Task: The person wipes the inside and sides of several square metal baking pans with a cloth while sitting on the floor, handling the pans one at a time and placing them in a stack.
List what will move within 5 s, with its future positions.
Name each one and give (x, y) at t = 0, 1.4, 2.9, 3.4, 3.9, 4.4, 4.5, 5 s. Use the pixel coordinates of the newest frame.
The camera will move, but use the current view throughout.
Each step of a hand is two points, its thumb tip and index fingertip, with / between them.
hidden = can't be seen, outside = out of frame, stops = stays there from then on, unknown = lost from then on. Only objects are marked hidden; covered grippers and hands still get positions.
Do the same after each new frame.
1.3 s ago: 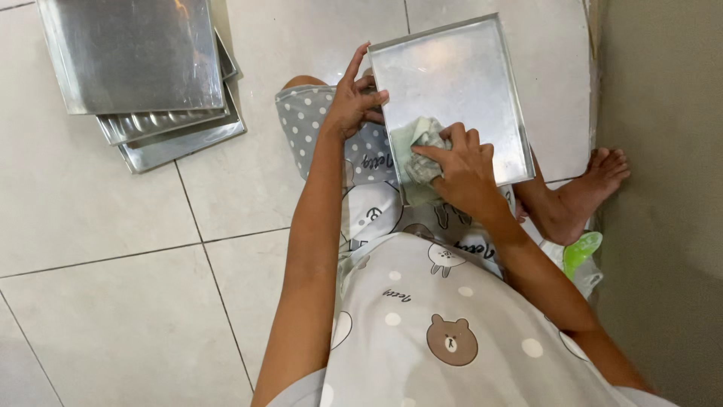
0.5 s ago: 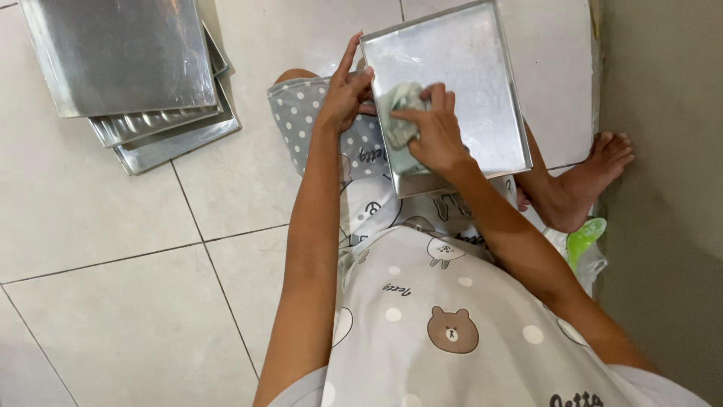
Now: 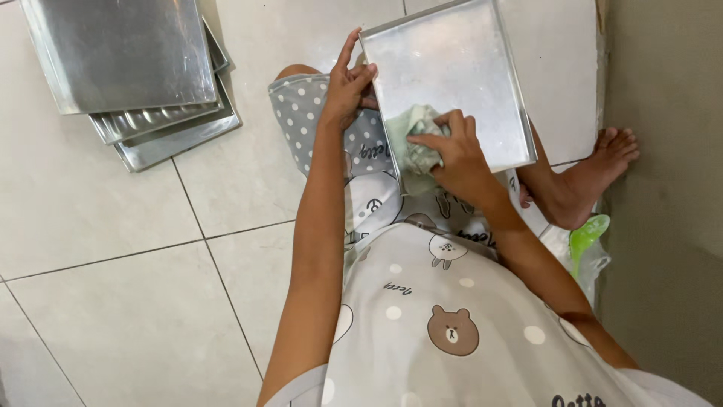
light green cloth: (413, 141) (453, 136) (408, 97) (422, 86) (475, 137) (469, 69) (473, 90) (474, 79)
left hand: (377, 65)/(357, 30) (388, 81)/(361, 32) (377, 67)/(357, 31) (392, 43)/(381, 13) (506, 113)/(494, 71) (498, 38)/(486, 0) (499, 67)/(488, 34) (503, 50)/(497, 22)
right hand: (434, 165)/(410, 139) (481, 159)/(454, 124) (422, 115)/(399, 87) (507, 74)/(511, 94) (518, 79)/(517, 56) (512, 85)/(511, 64) (511, 87)/(506, 67) (514, 84)/(512, 65)

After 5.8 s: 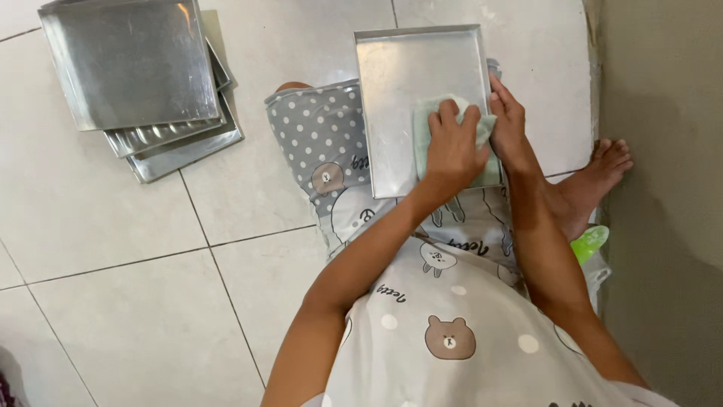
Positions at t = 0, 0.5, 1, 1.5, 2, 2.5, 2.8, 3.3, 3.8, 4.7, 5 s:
light green cloth: (454, 138) (452, 77) (447, 111) (444, 148) (444, 65) (444, 100) (437, 86) (407, 76) (432, 138) (450, 87) (451, 102)
left hand: (478, 145)/(473, 119) (481, 72)/(467, 30) (478, 107)/(467, 70) (469, 158)/(461, 126) (471, 55)/(456, 27) (461, 100)/(453, 71) (455, 84)/(444, 53) (417, 68)/(407, 41) (444, 143)/(436, 114) (467, 87)/(465, 52) (465, 112)/(464, 74)
right hand: (493, 93)/(491, 74) (492, 96)/(490, 75) (491, 91)/(489, 72) (487, 92)/(485, 74) (491, 88)/(490, 69) (485, 84)/(485, 62) (487, 86)/(486, 64) (483, 84)/(484, 64) (483, 82)/(480, 63) (484, 86)/(478, 65) (487, 97)/(480, 70)

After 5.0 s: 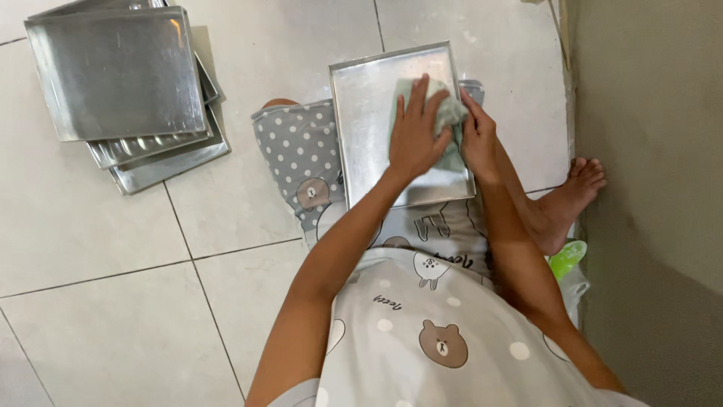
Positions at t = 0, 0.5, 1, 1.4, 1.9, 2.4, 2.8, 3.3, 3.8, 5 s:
square metal baking pan: (401, 128) (403, 117) (402, 113) (403, 118) (408, 116) (426, 127) (424, 125) (415, 125) (412, 134) (405, 130)
light green cloth: (435, 119) (433, 84) (430, 138) (426, 115) (399, 88) (418, 145) (409, 120) (419, 106) (434, 165) (439, 104)
left hand: (448, 128)/(447, 92) (448, 77)/(443, 47) (447, 152)/(446, 119) (448, 123)/(440, 95) (413, 88)/(402, 66) (434, 160)/(424, 129) (424, 130)/(413, 103) (433, 111)/(425, 85) (451, 186)/(444, 155) (463, 114)/(454, 66)
right hand: (469, 114)/(462, 88) (464, 101)/(467, 83) (463, 97)/(465, 79) (468, 103)/(465, 83) (468, 98)/(470, 80) (490, 116)/(490, 96) (487, 115)/(491, 96) (473, 102)/(474, 81) (475, 113)/(473, 92) (472, 118)/(468, 95)

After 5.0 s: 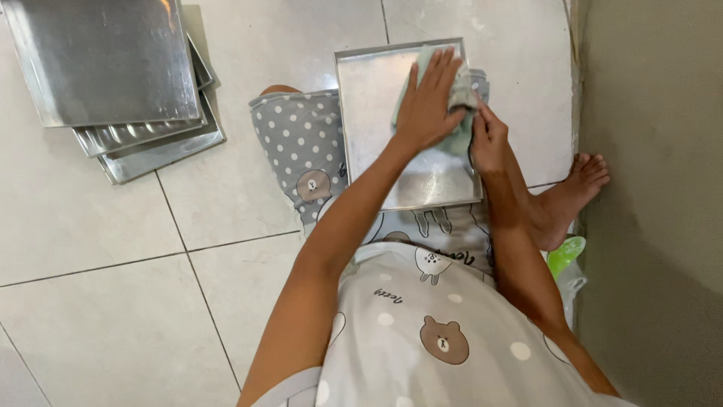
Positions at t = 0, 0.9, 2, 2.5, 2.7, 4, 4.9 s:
light green cloth: (443, 98) (440, 154) (428, 100) (431, 160) (422, 121) (432, 147) (451, 111)
left hand: (467, 109)/(459, 59) (460, 175)/(451, 122) (452, 93)/(419, 62) (453, 174)/(426, 141) (440, 123)/(411, 81) (454, 157)/(429, 117) (471, 114)/(459, 74)

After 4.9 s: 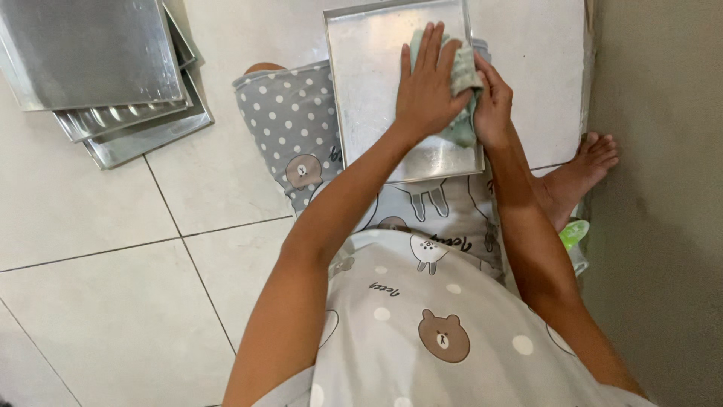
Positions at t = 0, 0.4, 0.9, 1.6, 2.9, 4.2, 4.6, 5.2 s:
square metal baking pan: (404, 90) (404, 94) (405, 92) (399, 91) (399, 97) (417, 95) (416, 90) (420, 88)
light green cloth: (451, 85) (448, 110) (447, 62) (438, 76) (444, 129) (431, 66) (399, 78) (389, 71)
left hand: (472, 88)/(459, 43) (473, 115)/(460, 69) (470, 59)/(450, 13) (461, 75)/(440, 32) (454, 151)/(454, 108) (347, 88)/(339, 65) (355, 93)/(340, 50) (358, 94)/(345, 51)
right hand: (480, 72)/(471, 50) (475, 77)/(473, 59) (480, 76)/(478, 59) (474, 71)/(470, 52) (473, 75)/(469, 58) (494, 72)/(498, 42) (385, 96)/(387, 62) (363, 84)/(366, 57)

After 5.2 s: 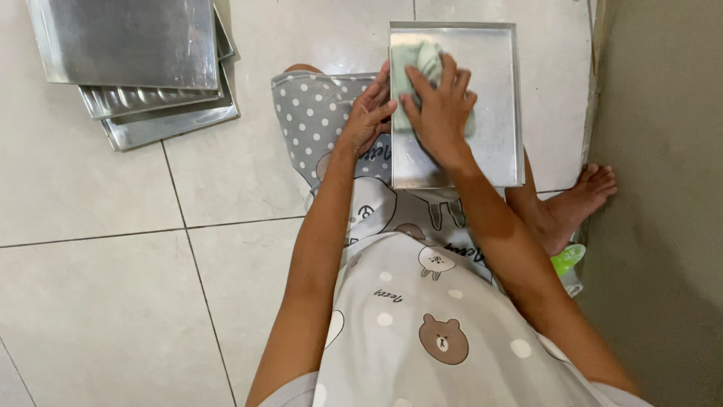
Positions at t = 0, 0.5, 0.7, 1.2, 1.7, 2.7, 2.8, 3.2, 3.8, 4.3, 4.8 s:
square metal baking pan: (456, 104) (460, 107) (455, 96) (460, 97) (461, 100) (462, 107) (462, 106) (467, 109) (464, 110) (464, 112) (468, 115)
light green cloth: (427, 86) (432, 69) (430, 116) (429, 64) (430, 69) (436, 107) (439, 104) (461, 87) (473, 67) (435, 113) (427, 146)
left hand: (400, 103)/(389, 63) (404, 107)/(396, 67) (397, 100)/(383, 62) (402, 101)/(391, 61) (403, 101)/(392, 64) (403, 107)/(394, 68) (404, 107)/(395, 68) (406, 109)/(398, 70) (407, 109)/(399, 69) (406, 112)/(398, 71) (407, 112)/(400, 76)
right hand: (403, 95)/(409, 70) (410, 71)/(418, 48) (405, 126)/(410, 101) (406, 75)/(415, 48) (406, 78)/(413, 52) (429, 128)/(445, 69) (445, 127)/(470, 54) (457, 80)/(470, 41) (446, 85)/(462, 43) (418, 119)/(424, 83) (415, 169)/(418, 125)

